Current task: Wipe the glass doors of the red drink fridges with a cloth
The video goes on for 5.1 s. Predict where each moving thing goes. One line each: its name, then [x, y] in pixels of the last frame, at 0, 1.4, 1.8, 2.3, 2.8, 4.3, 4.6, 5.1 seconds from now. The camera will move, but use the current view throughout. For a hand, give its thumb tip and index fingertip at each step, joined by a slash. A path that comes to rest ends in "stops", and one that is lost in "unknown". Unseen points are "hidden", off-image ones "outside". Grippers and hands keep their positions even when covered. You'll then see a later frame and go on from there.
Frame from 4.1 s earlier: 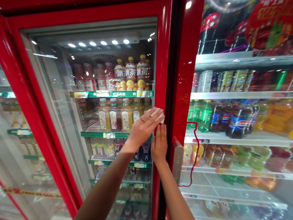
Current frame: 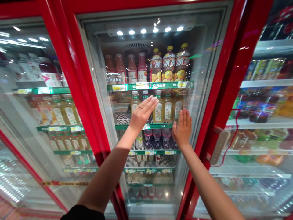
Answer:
white cleaning cloth: [152, 102] [144, 105] [133, 100] [123, 98] [114, 102] [98, 100] [99, 110] [101, 116]
left hand: [148, 109]/[160, 100] [140, 113]/[149, 104] [131, 108]/[137, 96] [123, 106]/[126, 93] [114, 110]/[114, 97] [100, 108]/[106, 96] [103, 116]/[104, 104] [106, 120]/[108, 109]
right hand: [174, 122]/[181, 111] [157, 122]/[157, 112] [157, 122]/[157, 112] [152, 123]/[151, 112] [136, 122]/[133, 110] [127, 125]/[121, 114] stops

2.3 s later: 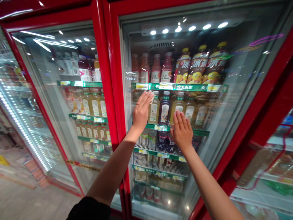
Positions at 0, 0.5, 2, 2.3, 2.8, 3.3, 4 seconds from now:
white cleaning cloth: [148, 97] [139, 99] [124, 96] [124, 106] [125, 111] [131, 111] [138, 113]
left hand: [146, 105]/[153, 91] [137, 107]/[141, 94] [125, 104]/[132, 92] [126, 112]/[130, 100] [128, 116]/[132, 105] [134, 116]/[137, 107] [136, 118]/[140, 108]
right hand: [172, 125]/[175, 114] [156, 121]/[155, 109] [146, 123]/[144, 112] [146, 123]/[144, 111] [146, 124]/[144, 112] [147, 124]/[145, 112] [166, 129]/[167, 118]

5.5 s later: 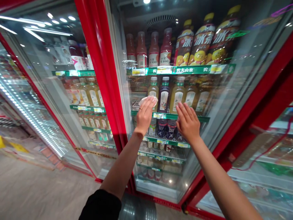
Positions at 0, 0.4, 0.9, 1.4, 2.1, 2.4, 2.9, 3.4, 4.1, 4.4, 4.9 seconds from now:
white cleaning cloth: [149, 101] [150, 103] [155, 101] [163, 98] [168, 89] [175, 95] [180, 97] [191, 96] [184, 96] [195, 93] [199, 91]
left hand: [149, 107]/[156, 98] [151, 108]/[158, 100] [156, 107]/[164, 97] [163, 104]/[173, 93] [169, 97]/[183, 86] [176, 103]/[190, 93] [180, 105]/[197, 97] [191, 105]/[210, 96] [187, 104]/[201, 92] [194, 103]/[214, 92] [198, 101]/[220, 89]
right hand: [177, 118]/[177, 107] [177, 117]/[179, 105] [178, 117]/[179, 106] [178, 118]/[179, 106] [180, 118]/[179, 107] [180, 118]/[181, 108] [192, 120]/[192, 110] [200, 121]/[201, 111] [203, 121]/[202, 111] [203, 121]/[202, 111] [205, 122]/[208, 111]

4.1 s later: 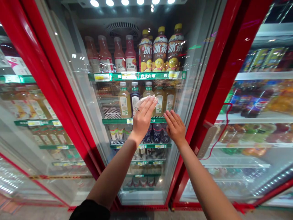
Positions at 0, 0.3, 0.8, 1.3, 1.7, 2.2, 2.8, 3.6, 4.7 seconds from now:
white cleaning cloth: [146, 102] [155, 99] [158, 97] [163, 98] [170, 100] [175, 98] [174, 99] [196, 99] [202, 99]
left hand: [151, 109]/[159, 98] [157, 108]/[168, 98] [160, 106]/[173, 95] [163, 107]/[176, 95] [170, 109]/[184, 98] [174, 107]/[189, 95] [172, 107]/[187, 95] [193, 105]/[213, 94] [200, 106]/[221, 95]
right hand: [169, 124]/[165, 115] [169, 124]/[165, 115] [171, 124]/[168, 115] [183, 122]/[180, 114] [181, 124]/[179, 115] [184, 122]/[189, 113] [192, 124]/[194, 114] [200, 123]/[203, 112] [200, 126]/[204, 116]

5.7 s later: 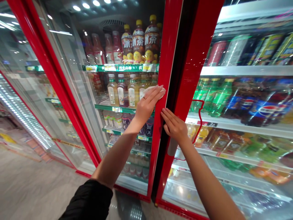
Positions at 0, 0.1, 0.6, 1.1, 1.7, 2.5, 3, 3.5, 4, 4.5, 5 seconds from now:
white cleaning cloth: [155, 92] [153, 101] [153, 102] [143, 104] [135, 96] [125, 100] [118, 97] [114, 97] [109, 96] [102, 98] [97, 98]
left hand: [156, 100]/[166, 90] [154, 106]/[162, 96] [155, 109]/[163, 99] [146, 109]/[151, 101] [138, 105]/[144, 95] [129, 107]/[131, 98] [123, 104]/[123, 95] [119, 105]/[117, 96] [114, 102]/[112, 93] [107, 103]/[105, 95] [102, 104]/[100, 96]
right hand: [167, 122]/[159, 112] [166, 123]/[159, 112] [167, 123]/[160, 112] [166, 122]/[161, 112] [148, 119]/[143, 107] [146, 119]/[143, 108] [135, 116]/[131, 104] [135, 116]/[131, 104] [136, 116]/[131, 104] [121, 114]/[114, 101] [114, 115]/[107, 105]

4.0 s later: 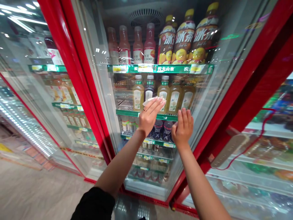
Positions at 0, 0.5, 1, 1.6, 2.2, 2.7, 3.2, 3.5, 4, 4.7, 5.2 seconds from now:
white cleaning cloth: [153, 103] [144, 105] [135, 105] [127, 100] [113, 96] [104, 97] [102, 100] [105, 104] [108, 106] [111, 111] [106, 114]
left hand: [155, 109]/[164, 101] [146, 111]/[152, 102] [138, 111]/[142, 103] [130, 106]/[135, 97] [116, 104]/[117, 93] [109, 105]/[108, 94] [106, 107]/[105, 97] [109, 110]/[109, 101] [108, 112]/[113, 103] [94, 115]/[88, 106] [99, 116]/[91, 105]
right hand: [176, 124]/[180, 112] [159, 122]/[161, 109] [150, 124]/[148, 113] [147, 124]/[144, 114] [136, 123]/[130, 112] [135, 122]/[129, 112] [136, 122]/[129, 112] [136, 122]/[129, 112] [136, 122]/[129, 113] [114, 109]/[113, 99] [110, 114]/[99, 107]

